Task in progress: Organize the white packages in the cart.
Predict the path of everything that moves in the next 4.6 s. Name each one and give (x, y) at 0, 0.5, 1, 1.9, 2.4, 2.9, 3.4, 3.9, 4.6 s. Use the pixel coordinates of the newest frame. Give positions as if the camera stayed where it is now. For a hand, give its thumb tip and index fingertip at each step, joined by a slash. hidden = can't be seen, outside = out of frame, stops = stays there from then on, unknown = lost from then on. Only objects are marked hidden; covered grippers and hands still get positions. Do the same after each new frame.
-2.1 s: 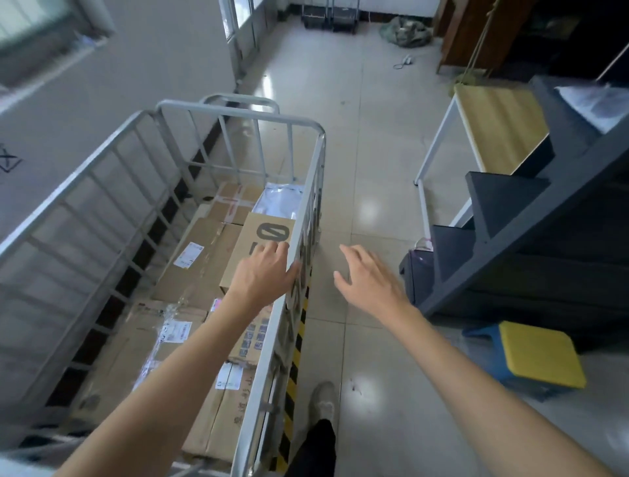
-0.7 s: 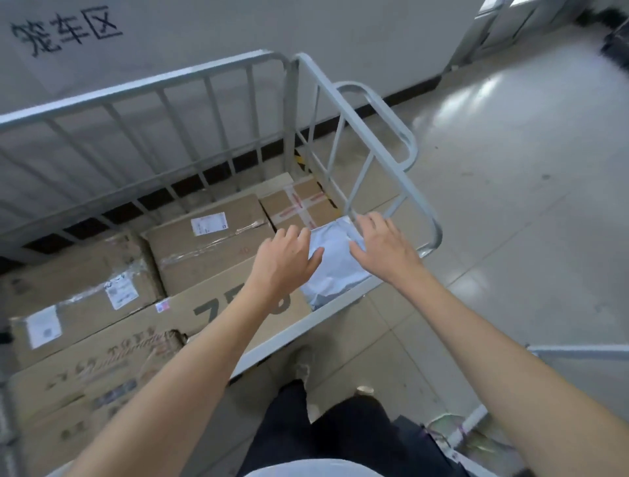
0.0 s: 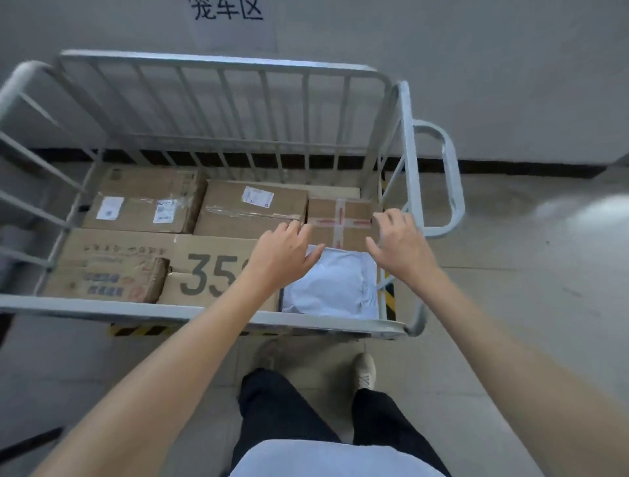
white metal cage cart: (226, 211) (226, 211) (236, 230) (234, 216) (235, 219) stops
left hand: (320, 244)/(303, 232) (337, 308)/(316, 311) (326, 310)/(307, 329) (330, 285)/(323, 291) (341, 280)/(320, 284) (360, 277)/(339, 275) (365, 292)/(343, 278) (368, 290)/(347, 280) (367, 278)/(347, 272)
right hand: (370, 240)/(380, 220) (351, 307)/(358, 290) (345, 321)/(349, 319) (368, 305)/(351, 282) (350, 275)/(355, 267) (409, 262)/(408, 242) (418, 266)/(419, 253) (417, 261)/(423, 250) (388, 279)/(380, 262)

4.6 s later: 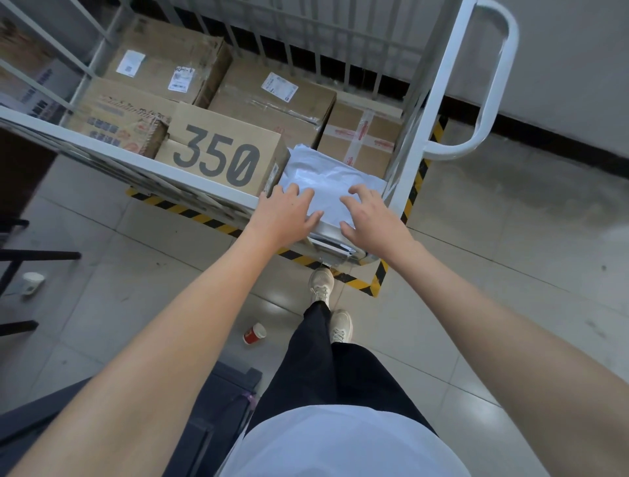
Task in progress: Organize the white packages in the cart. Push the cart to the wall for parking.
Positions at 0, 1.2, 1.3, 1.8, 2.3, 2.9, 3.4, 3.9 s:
white metal cage cart: (241, 113) (240, 111) (241, 111) (240, 111) (250, 104) stops
left hand: (319, 210)/(305, 198) (320, 216)/(307, 211) (320, 216)/(307, 210) (325, 202)/(310, 196) (394, 143)/(377, 136) (567, 27)/(529, 28) outside outside
right hand: (344, 220)/(346, 200) (344, 213)/(352, 211) (344, 214)/(351, 211) (341, 208)/(350, 187) (428, 149)/(431, 123) (608, 22)/outside outside outside

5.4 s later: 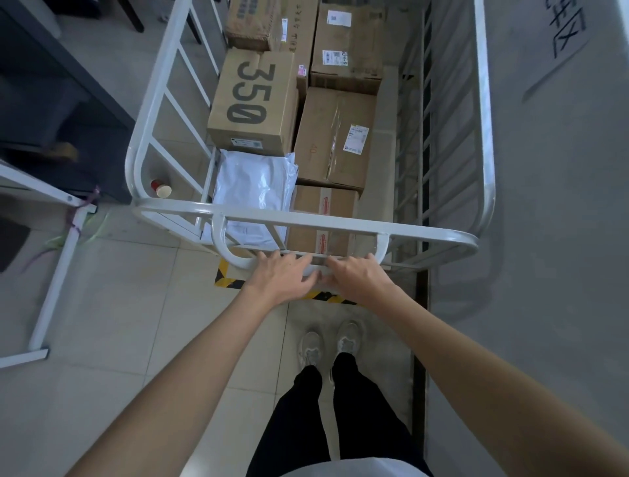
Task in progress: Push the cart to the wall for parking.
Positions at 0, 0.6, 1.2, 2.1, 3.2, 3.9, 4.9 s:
left hand: (316, 270)/(300, 271) (299, 295)/(283, 295) (312, 270)/(298, 267) (447, 234)/(419, 225) (478, 198)/(453, 191) (465, 195)/(443, 190) (430, 187)/(411, 179)
right hand: (320, 275)/(332, 263) (303, 306)/(312, 289) (318, 277)/(326, 267) (489, 204)/(471, 192) (494, 184)/(479, 175) (487, 167)/(468, 163) (468, 150)/(448, 139)

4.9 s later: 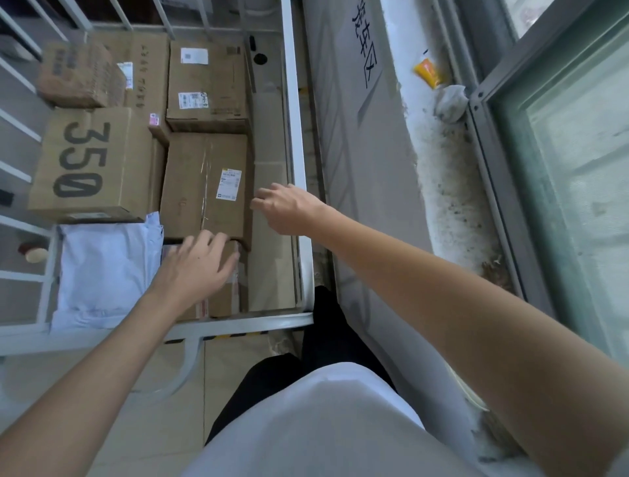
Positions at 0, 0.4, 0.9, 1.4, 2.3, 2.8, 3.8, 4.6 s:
white metal cage cart: (167, 172) (151, 173) (149, 184) (151, 199) (139, 223) (148, 230) (153, 220) (156, 223)
left hand: (233, 254)/(220, 246) (243, 278)/(229, 274) (261, 284)/(245, 281) (254, 321)/(241, 308) (255, 379)/(251, 372) (254, 380)/(252, 372) (256, 371)/(254, 368) (262, 373)/(260, 366)
right hand: (269, 208)/(251, 197) (299, 226)/(290, 219) (305, 241)/(294, 235) (309, 256)/(296, 254) (285, 275)/(277, 256) (291, 276)/(285, 268) stops

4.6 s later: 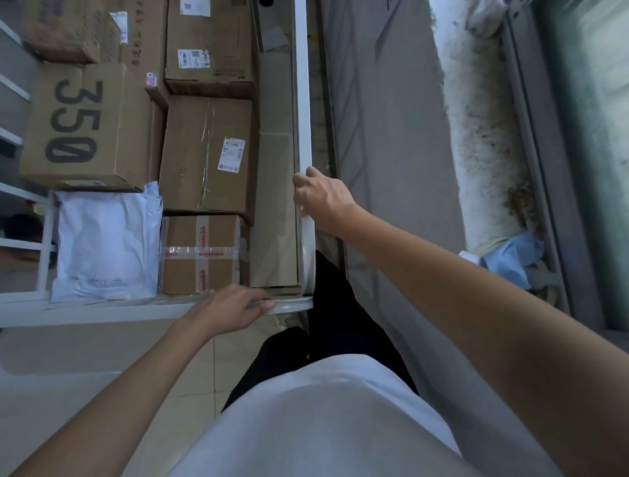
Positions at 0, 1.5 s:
white metal cage cart: (162, 143) (152, 126)
left hand: (274, 300)/(270, 299) (310, 271)/(308, 276)
right hand: (303, 208)/(300, 199) (335, 179)/(323, 173)

